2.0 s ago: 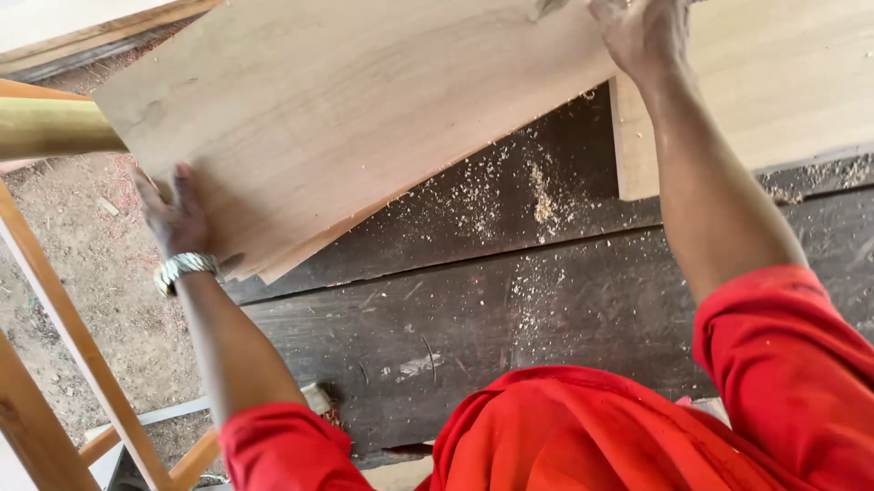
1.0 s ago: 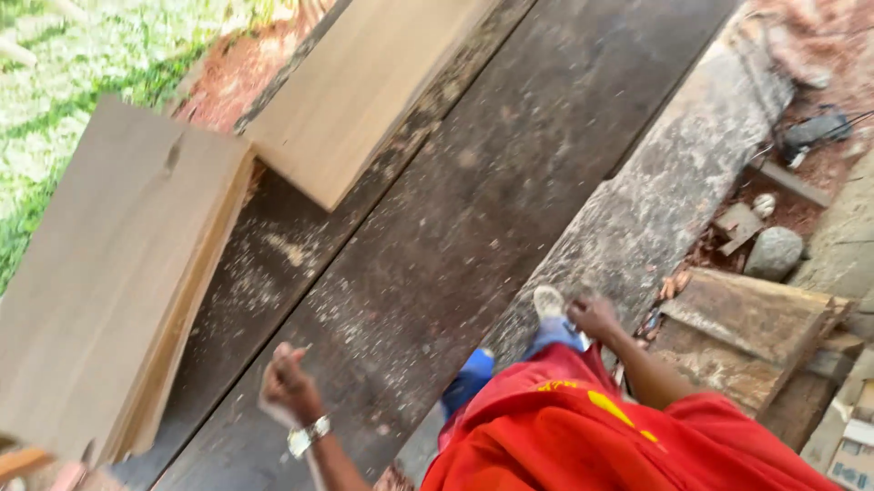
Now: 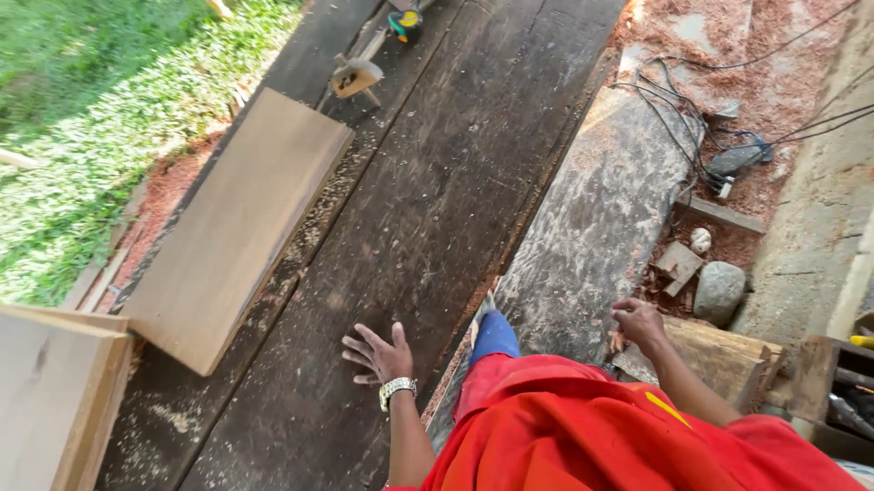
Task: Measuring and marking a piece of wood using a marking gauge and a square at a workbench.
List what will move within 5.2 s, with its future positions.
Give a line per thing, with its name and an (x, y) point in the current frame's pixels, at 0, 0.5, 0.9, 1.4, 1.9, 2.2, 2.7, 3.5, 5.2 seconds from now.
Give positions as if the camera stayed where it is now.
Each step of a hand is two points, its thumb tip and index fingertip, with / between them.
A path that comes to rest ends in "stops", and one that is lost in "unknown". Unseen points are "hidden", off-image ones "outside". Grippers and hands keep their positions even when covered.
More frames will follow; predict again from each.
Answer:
long dark workbench plank: (410, 266) (410, 266) (410, 266) (410, 266) (410, 266) (410, 266) (410, 266) (410, 266) (381, 281)
left hand: (403, 324)/(360, 321) (406, 327)/(359, 337) (411, 303)/(378, 319) (503, 169)/(454, 177) (499, 150)/(450, 165) (489, 150)/(442, 163) (475, 155)/(472, 164) (526, 313)/(539, 315) outside
right hand: (615, 311)/(615, 306) (593, 145)/(602, 151) outside outside outside outside (497, 98)/(505, 102) (512, 97)/(519, 115) (470, 209)/(487, 225)

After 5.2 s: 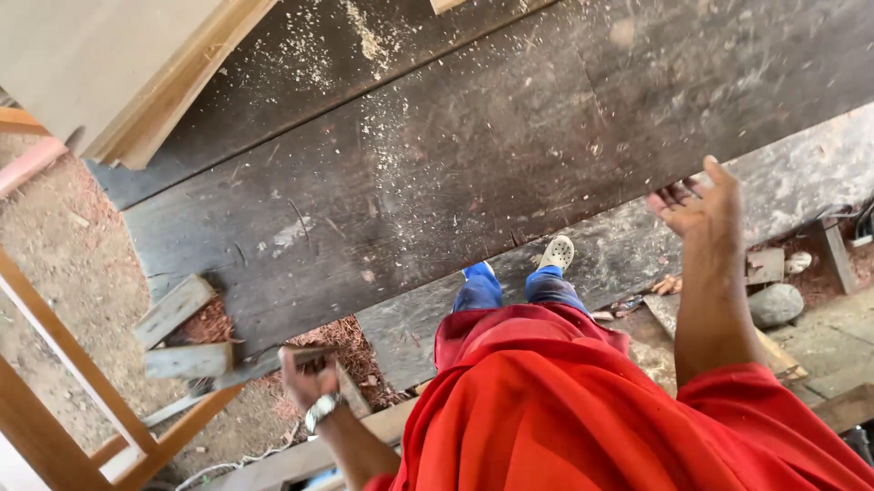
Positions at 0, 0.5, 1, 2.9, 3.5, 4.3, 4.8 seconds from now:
long dark workbench plank: (546, 143) outside outside hidden outside outside outside
left hand: (278, 358)/(295, 351) (194, 203)/(190, 176) outside unknown

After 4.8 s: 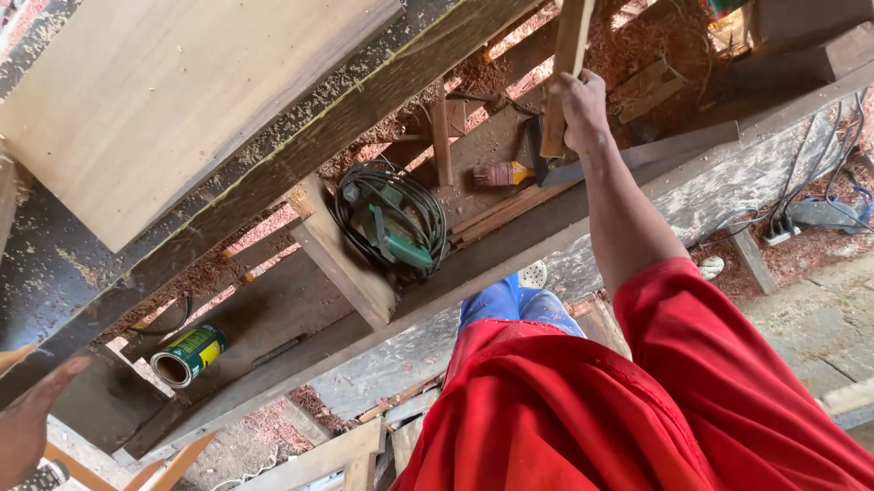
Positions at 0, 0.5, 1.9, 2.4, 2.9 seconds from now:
long dark workbench plank: (321, 147) (326, 150) (306, 139) (291, 135) hidden
wooden bar clamp with metal screw: (568, 65) (574, 99) (588, 147) (637, 137) (561, 137)
left hand: (40, 394)/(79, 360) (56, 414)/(80, 356) (51, 353)/(9, 348) (5, 378)/(55, 337) unknown
right hand: (553, 86)/(555, 77) (558, 106)/(554, 112) (585, 174)/(560, 173) (587, 168)/(595, 159) (546, 175)/(559, 155)

